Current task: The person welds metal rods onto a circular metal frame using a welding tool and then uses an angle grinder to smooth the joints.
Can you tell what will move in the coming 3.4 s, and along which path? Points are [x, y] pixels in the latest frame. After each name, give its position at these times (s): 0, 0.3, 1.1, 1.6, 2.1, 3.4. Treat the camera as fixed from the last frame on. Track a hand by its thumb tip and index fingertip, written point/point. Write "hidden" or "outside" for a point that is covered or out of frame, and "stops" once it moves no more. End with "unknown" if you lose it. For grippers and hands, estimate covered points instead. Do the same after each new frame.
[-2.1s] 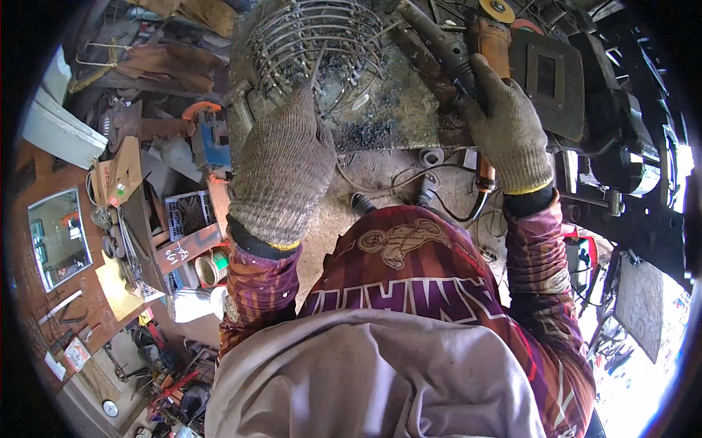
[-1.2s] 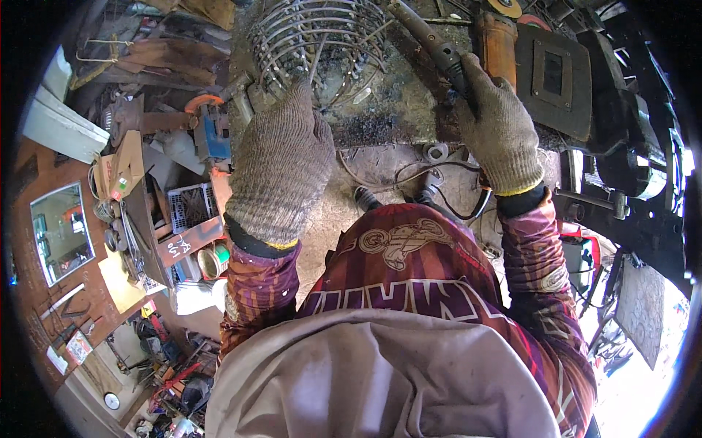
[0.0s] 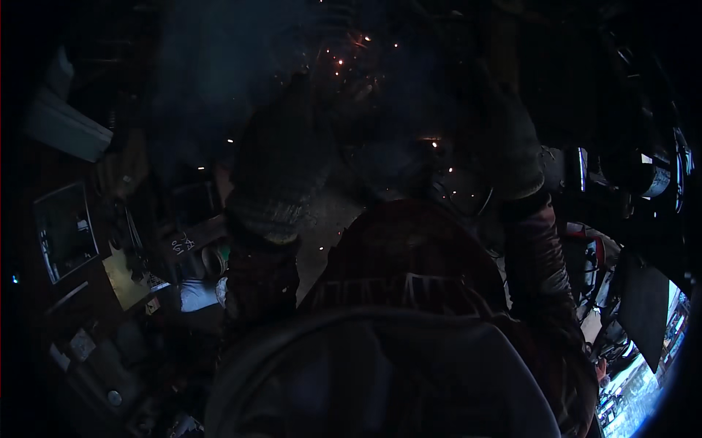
welding electrode holder: [442, 48] [444, 49] [449, 60] [446, 56] [446, 50] [466, 45]
left hand: [320, 110]/[310, 72] [318, 111]/[312, 78] [312, 111]/[302, 93] [306, 115]/[299, 86] [316, 110]/[312, 76] [311, 117]/[306, 104]
right hand: [466, 102]/[475, 62] [462, 100]/[471, 60] [458, 102]/[465, 61] [463, 102]/[474, 65] [461, 100]/[469, 60] [475, 91]/[487, 51]

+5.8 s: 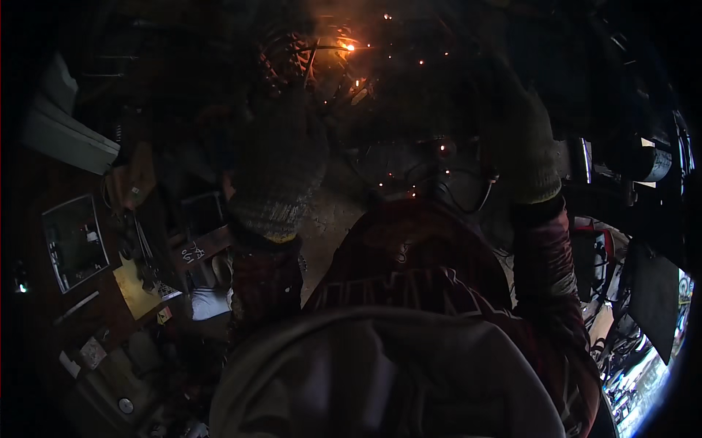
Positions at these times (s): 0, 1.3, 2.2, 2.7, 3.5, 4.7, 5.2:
welding electrode holder: hidden [446, 72] [202, 245] [199, 229] [209, 212] stops
thin curved metal rod: [310, 64] [393, 150] [253, 154] [213, 159] [235, 147] [240, 144] [242, 146]
metal-handled hammer: hidden [243, 147] [254, 114] [314, 110] [423, 98] [416, 100] [432, 87]
left hand: [312, 119]/[310, 92] [395, 208]/[398, 175] [233, 242]/[237, 227] [230, 232]/[235, 213] [237, 217]/[251, 201] [249, 219]/[250, 195] [251, 218]/[253, 198]
right hand: [481, 97]/[476, 61] [458, 194]/[484, 101] [259, 143]/[273, 114] [321, 160]/[328, 130] [413, 119]/[419, 103] [411, 124]/[409, 116] [422, 110]/[427, 96]

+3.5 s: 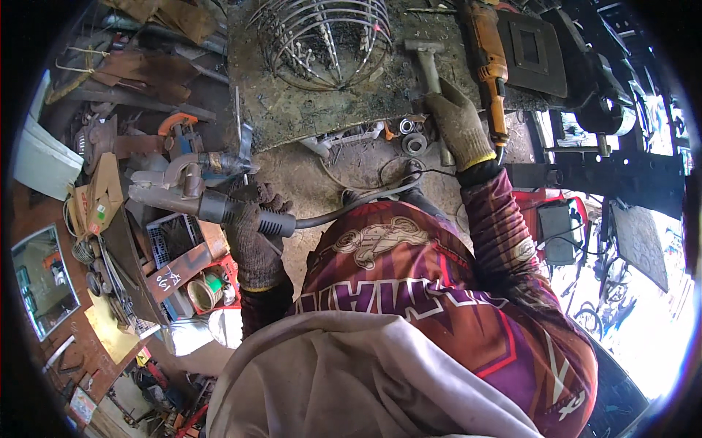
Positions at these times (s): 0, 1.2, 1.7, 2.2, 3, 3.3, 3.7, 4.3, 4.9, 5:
welding electrode holder: [206, 206] [215, 198] [216, 203] [228, 210] [290, 238] [292, 244] [193, 251] [165, 171] [170, 141] [174, 127]
thin curved metal rod: [239, 126] [251, 118] [251, 122] [275, 110] [393, 99] [419, 164] [404, 189] [340, 53] [324, 52] [328, 54]
metal-handled hammer: [431, 79] [423, 81] [435, 71] [438, 59] [442, 75] stops
left hand: [242, 209]/[255, 190] [262, 205]/[259, 179] [264, 205]/[261, 184] [291, 221]/[289, 194] [361, 259]/[316, 206] [361, 252]/[327, 205] [248, 261]/[228, 230] [186, 193]/[193, 164] [198, 170]/[201, 153] [204, 159]/[206, 141]
right hand: [428, 95]/[425, 84] [425, 101]/[417, 96] [433, 89]/[431, 78] [423, 88]/[435, 64] [384, 136]/[362, 152] [404, 154]/[383, 148] [393, 165]/[364, 158] [365, 99]/[377, 82] [346, 93]/[353, 78] [346, 98]/[356, 81]

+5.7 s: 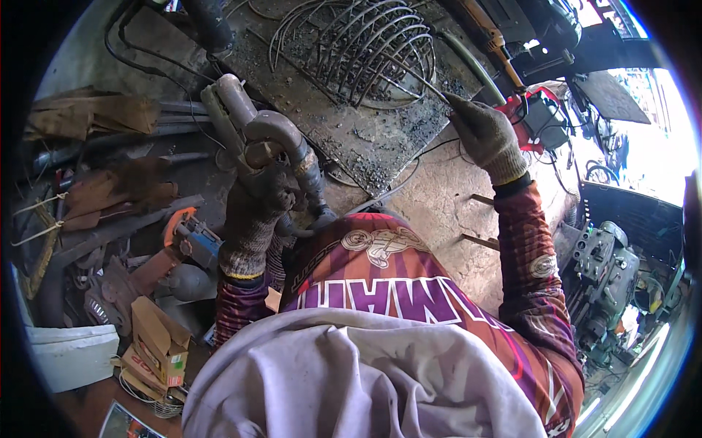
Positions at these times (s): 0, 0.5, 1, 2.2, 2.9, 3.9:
welding electrode holder: [250, 140] [241, 158] [234, 163] [318, 102] [325, 96] [317, 121]
thin curved metal rod: [423, 81] [411, 87] stops
left hand: [296, 191]/[272, 166] [285, 203]/[263, 179] [265, 197]/[251, 176] [341, 145]/[332, 119] [346, 147]/[348, 116] [332, 148]/[323, 128]
right hand: [452, 119]/[446, 96] [435, 131]/[433, 108] stops

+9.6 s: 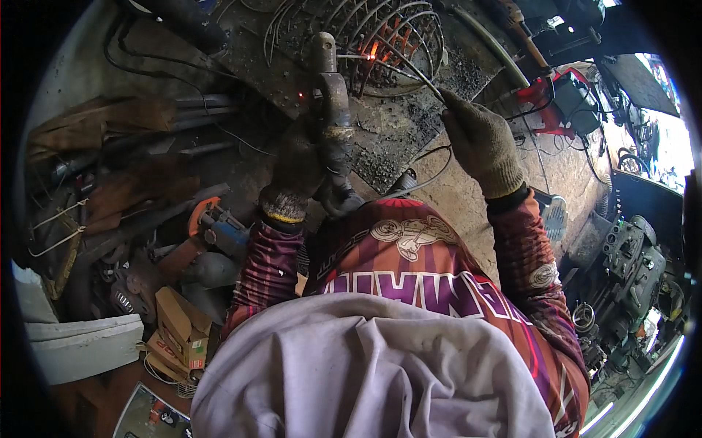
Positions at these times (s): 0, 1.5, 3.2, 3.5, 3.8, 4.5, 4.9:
welding electrode holder: [329, 101] [330, 95] [300, 114] [297, 116] [297, 116] [257, 130] [243, 149]
thin curved metal rod: [417, 72] [416, 69] [411, 71] [413, 71] [413, 69] [466, 41] [442, 37]
left hand: [335, 127]/[336, 115] [295, 111]/[324, 107] [282, 130]/[305, 133] [286, 128]/[296, 139] [301, 138]/[310, 130] [295, 166]/[278, 140] [249, 166]/[268, 154]
right hand: [446, 115]/[442, 92] [443, 114]/[439, 91] [440, 115]/[436, 90] [440, 116]/[436, 91] [442, 113]/[437, 89] [486, 82]/[486, 66] [451, 65]/[456, 48]

